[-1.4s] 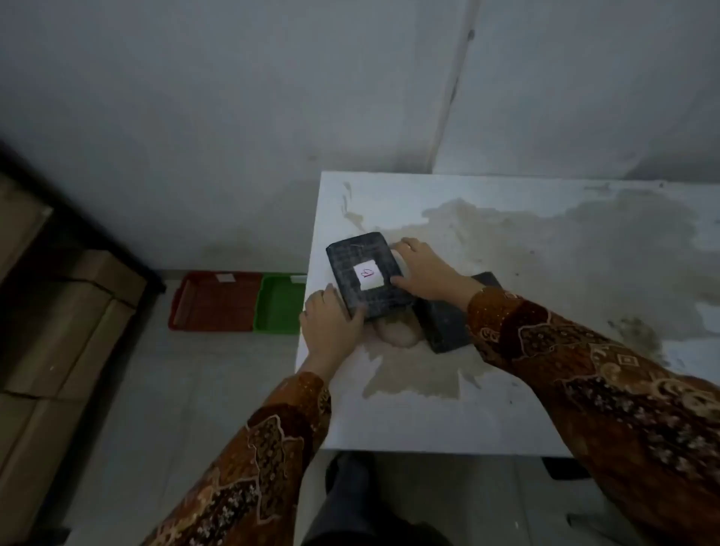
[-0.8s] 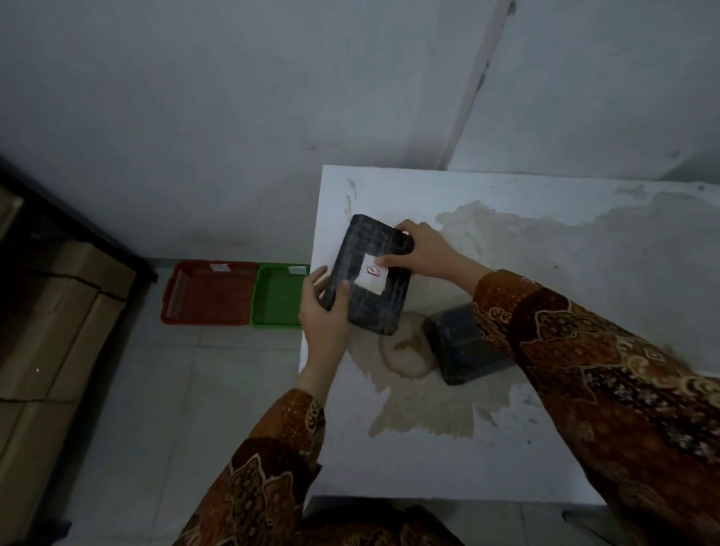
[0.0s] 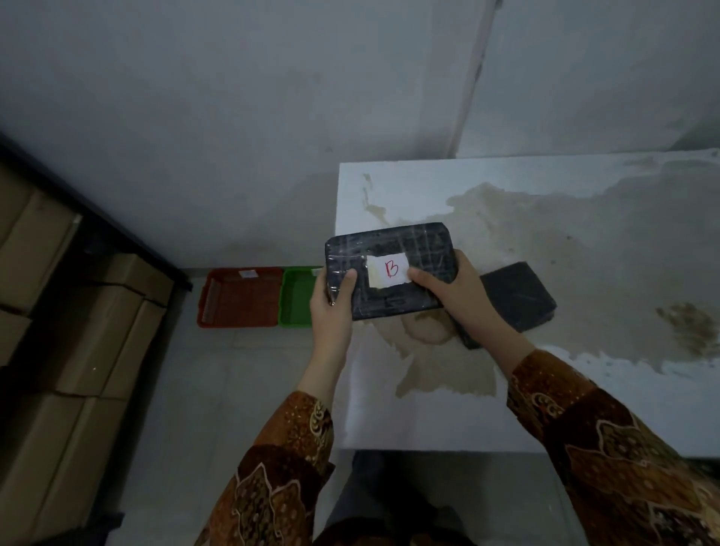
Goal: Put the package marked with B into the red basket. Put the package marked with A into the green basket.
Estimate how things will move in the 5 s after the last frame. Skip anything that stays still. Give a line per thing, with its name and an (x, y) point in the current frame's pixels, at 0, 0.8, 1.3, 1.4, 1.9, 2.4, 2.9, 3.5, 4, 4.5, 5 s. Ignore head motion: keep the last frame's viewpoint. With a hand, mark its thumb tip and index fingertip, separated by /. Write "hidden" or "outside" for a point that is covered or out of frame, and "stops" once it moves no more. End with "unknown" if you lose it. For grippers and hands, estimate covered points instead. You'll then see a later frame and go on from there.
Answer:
black wrapped package marked B: (390, 270) (152, 308) (187, 287) (203, 291) (242, 297) stops
black wrapped package marked A: (506, 302) (506, 302) (506, 302) (506, 302) (506, 302) (506, 302) (506, 302) (506, 302) (506, 302) (501, 303) (535, 289)
left hand: (353, 272)/(348, 261) (110, 311)/(106, 308) (160, 286)/(162, 288) (180, 289)/(180, 291) (229, 303)/(224, 295) (196, 300)/(200, 293) (133, 282)/(139, 272) (261, 371)/(274, 342) (424, 345)/(434, 319) (490, 339)/(471, 293) (485, 264)/(490, 283)
right hand: (408, 270)/(430, 251) (171, 298)/(191, 291) (202, 280)/(217, 281) (221, 285)/(233, 286) (253, 299)/(260, 293) (227, 298)/(233, 295) (170, 293)/(184, 277) (321, 412)/(343, 382) (501, 377)/(518, 350) (532, 339)/(540, 297) (557, 284)/(562, 271)

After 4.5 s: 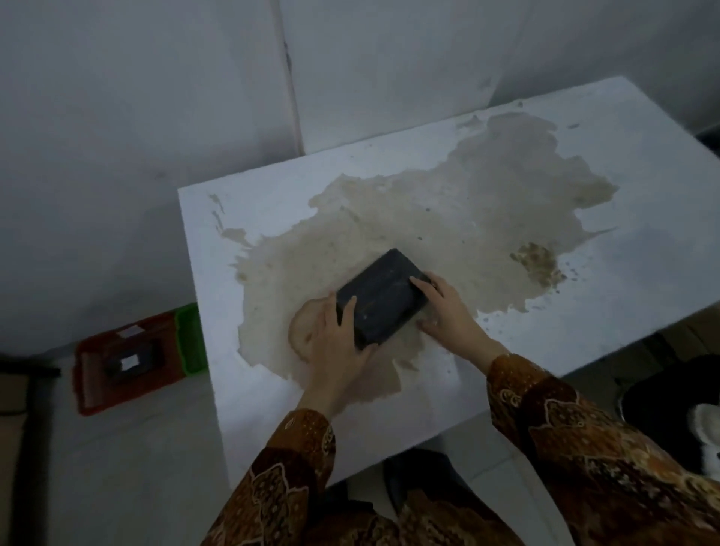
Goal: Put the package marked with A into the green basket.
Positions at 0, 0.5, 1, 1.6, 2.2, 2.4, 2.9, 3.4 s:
black wrapped package marked A: (382, 297) (402, 280) (404, 304) (398, 271) (277, 344) (167, 364) (79, 379) (196, 337)
left hand: (380, 338)/(352, 297) (345, 275)/(362, 286) (366, 284)/(363, 276) (362, 287)/(364, 291) (215, 337)/(210, 338) (100, 391)/(86, 385) (16, 396)/(17, 388) (171, 347)/(168, 341)
right hand: (419, 322)/(415, 279) (418, 271)/(421, 255) (411, 275)/(410, 272) (424, 218)/(428, 233) (314, 312)/(318, 298) (203, 334)/(215, 325) (126, 368)/(143, 354) (219, 338)/(223, 332)

